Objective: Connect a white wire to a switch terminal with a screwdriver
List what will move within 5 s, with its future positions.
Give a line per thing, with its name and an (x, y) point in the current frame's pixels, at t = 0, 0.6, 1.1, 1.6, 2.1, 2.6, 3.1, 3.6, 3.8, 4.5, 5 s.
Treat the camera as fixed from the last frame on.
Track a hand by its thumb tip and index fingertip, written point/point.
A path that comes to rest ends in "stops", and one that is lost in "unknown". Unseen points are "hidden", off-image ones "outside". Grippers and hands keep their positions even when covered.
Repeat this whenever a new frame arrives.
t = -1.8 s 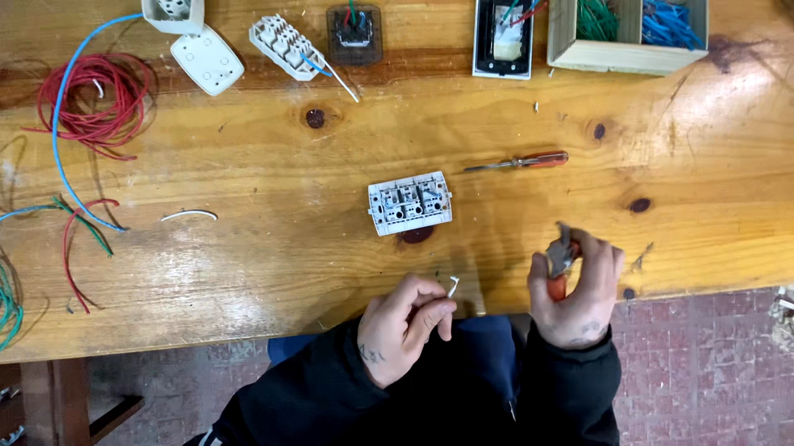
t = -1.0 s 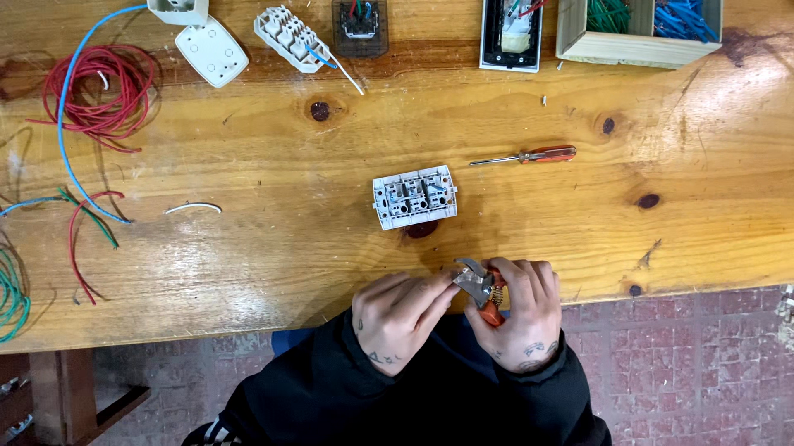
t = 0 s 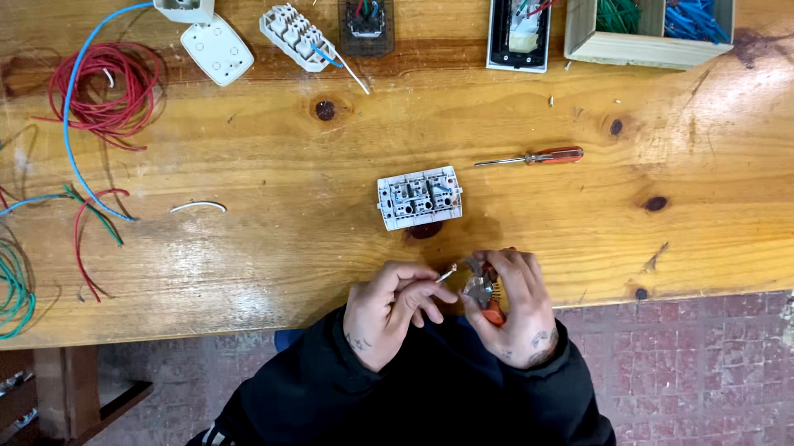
short white wire: (444, 275) (444, 282) (444, 278) (454, 282) (462, 294) (448, 291) (431, 287) (415, 284) (413, 300) (435, 278) (435, 274)
orange-handled shears: (485, 290) (470, 293) (526, 238) (512, 233) stops
left hand: (428, 282)/(431, 279) (439, 290)/(449, 282) (429, 287)/(441, 286) (441, 290)/(450, 285) (454, 303)/(451, 295) (440, 291)/(443, 296) (456, 298)/(454, 283) (413, 269)/(416, 277) (409, 275)/(421, 274) (422, 278)/(416, 251) (433, 285)/(439, 274)
right hand: (468, 293)/(482, 256) (460, 292)/(475, 268) (498, 252)/(534, 214) (487, 288)/(491, 273) (467, 293)/(475, 289) (443, 292)/(456, 292) (454, 289)/(460, 287) (444, 313)/(450, 318) (505, 293)/(507, 290) (441, 296)/(445, 285) (441, 283)/(440, 278)

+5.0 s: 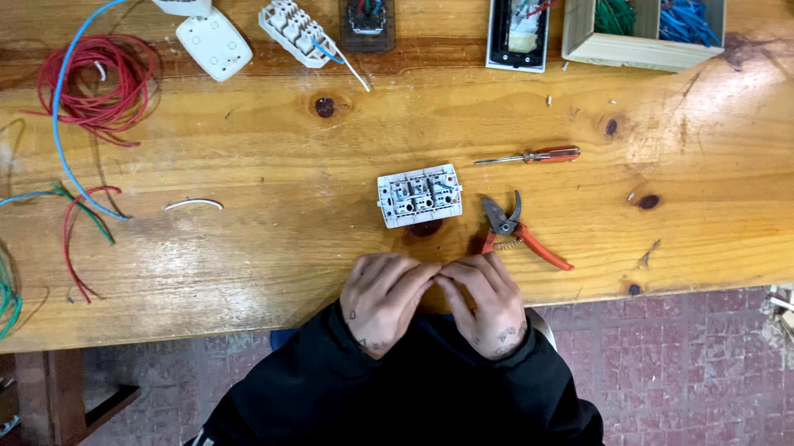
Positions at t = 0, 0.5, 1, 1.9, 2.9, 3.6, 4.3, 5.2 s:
short white wire: (433, 268) (433, 265) (448, 265) (445, 256) (462, 280) (417, 279) (450, 292) (458, 319)
orange-handled shears: (507, 227) (513, 225) (478, 286) (489, 269) (535, 215) stops
left hand: (432, 278)/(438, 267) (427, 278)/(428, 267) (446, 283)/(448, 278) (435, 266)/(445, 261) (463, 283)/(453, 285) (411, 279)/(426, 293) (445, 287)/(451, 319) (448, 322)/(448, 344)
right hand: (440, 277)/(439, 272) (472, 274)/(538, 227) (480, 317)/(492, 267) (480, 279)/(506, 239) (471, 279)/(467, 274) (597, 229)/(592, 239) (463, 289)/(452, 284) (468, 305)/(464, 303)

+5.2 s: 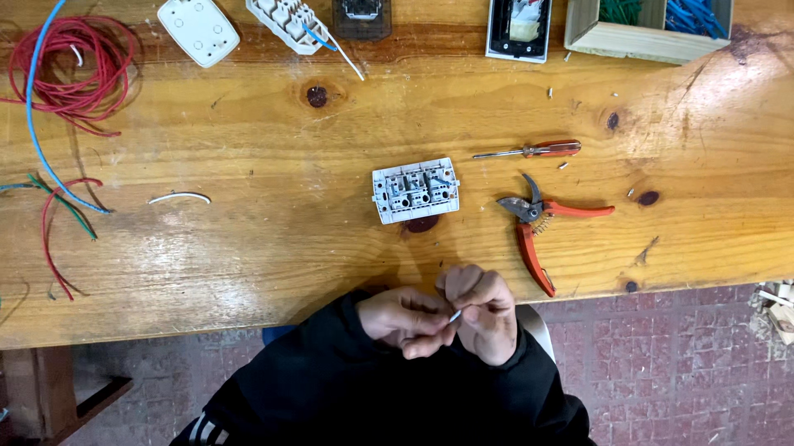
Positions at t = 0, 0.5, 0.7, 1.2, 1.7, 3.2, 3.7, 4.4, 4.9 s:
short white wire: (455, 316) (457, 278) (452, 277) (440, 266) (446, 261) (427, 266) (417, 271) (438, 274) (439, 296)
left hand: (445, 319)/(445, 341) (446, 285)/(446, 279) (441, 277)/(441, 277) (422, 267)/(430, 266) (439, 262)/(440, 247) (434, 266)/(418, 285) (436, 267)/(405, 283) (446, 274)/(423, 278) (451, 293)/(430, 297)
right hand: (466, 302)/(461, 299) (478, 275)/(474, 273) (470, 281)/(460, 274) (475, 282)/(472, 273) (463, 261)/(458, 260) (439, 284)/(443, 291) (430, 290)/(433, 297) (433, 285)/(434, 261) (447, 289)/(439, 292)

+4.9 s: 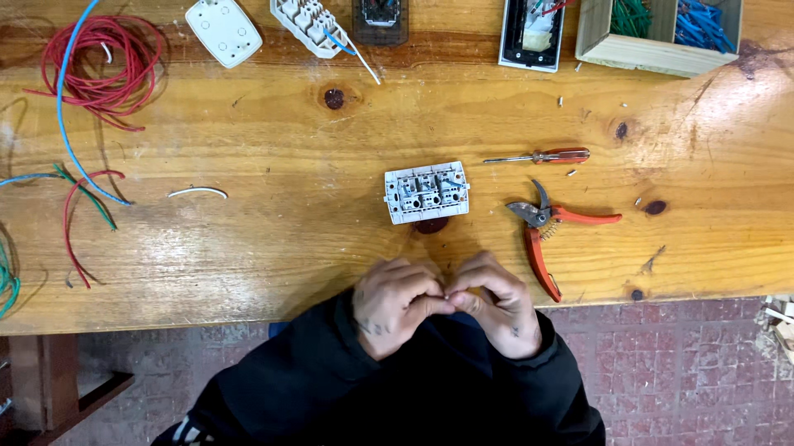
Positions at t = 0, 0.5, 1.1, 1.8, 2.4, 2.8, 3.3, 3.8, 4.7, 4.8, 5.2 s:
short white wire: (447, 297) (429, 355) (446, 297) (464, 278) (476, 206) (462, 201) (457, 198) (448, 195) (442, 197) (442, 199) (449, 201)
left hand: (458, 295)/(438, 298) (437, 345)/(436, 362) (453, 301)/(466, 297) (452, 280)/(461, 271) (422, 225)/(382, 154) (426, 213)/(399, 167) (428, 219)/(403, 172) (428, 218)/(402, 171) (444, 206)/(441, 190) (446, 203)/(441, 195) (446, 197)/(442, 192)
right hand: (454, 291)/(446, 294) (451, 330)/(445, 328) (474, 278)/(458, 274) (470, 280)/(460, 279) (466, 208)/(473, 201) (449, 199)/(462, 195) (448, 198)/(460, 195) (447, 197)/(452, 194) (449, 200)/(454, 202) (451, 200)/(454, 205) (460, 203)/(460, 200)

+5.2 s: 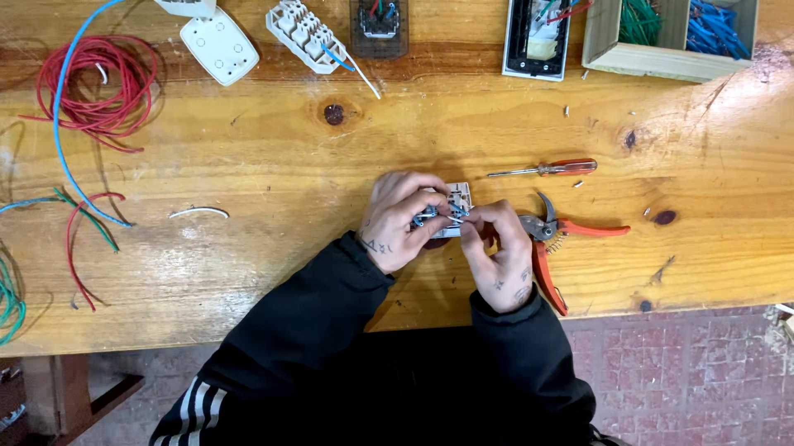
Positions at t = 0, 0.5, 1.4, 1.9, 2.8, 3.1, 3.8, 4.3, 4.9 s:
short white wire: (454, 219) (449, 217) (437, 212) (437, 214) (437, 212) stops
right hand: (465, 221)/(466, 218) (465, 217)/(462, 216) (470, 225)/(466, 212) (473, 233)/(465, 215) (495, 232)/(494, 222) (475, 221)/(469, 215) (473, 243)/(462, 208) (475, 218)/(469, 201) (477, 237)/(460, 209)

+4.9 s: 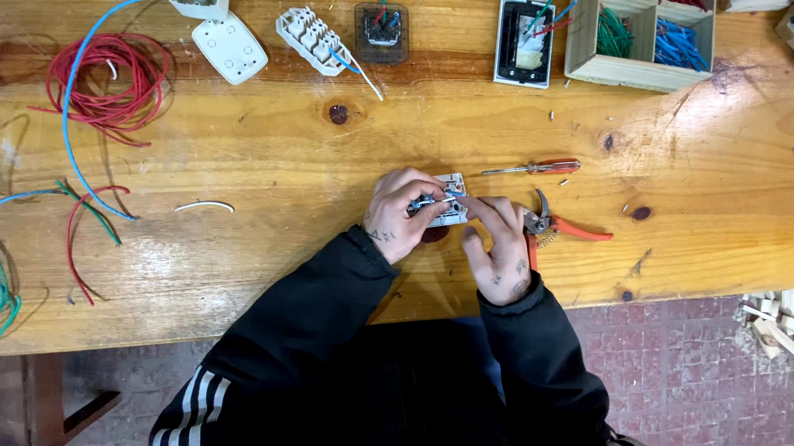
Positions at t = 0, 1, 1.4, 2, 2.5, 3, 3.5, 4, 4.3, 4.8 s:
white triple switch block: (429, 202) (427, 201) (428, 202) (427, 204) (427, 204) (427, 204) (427, 203) (418, 176) (415, 178) (408, 177)
orange-handled screwdriver: (531, 167) (531, 167) (531, 167) (531, 167) (531, 167) (531, 167) (531, 167) (534, 158) (526, 215) (480, 251)
left hand: (449, 202)/(441, 199) (449, 201)/(442, 197) (449, 204)/(441, 196) (362, 216)/(362, 200) (349, 213)/(358, 205) (345, 207)/(356, 201) (423, 232)/(389, 208) (431, 228)/(376, 163) (439, 211)/(395, 165) (402, 209)/(384, 165)
right hand: (473, 228)/(457, 201) (469, 230)/(454, 199) (461, 233)/(455, 200) (498, 252)/(487, 236) (496, 250)/(477, 238) (495, 257)/(478, 244) (567, 235)/(568, 224) (556, 176)/(565, 158) (538, 255)/(529, 225) (487, 278)/(490, 255)

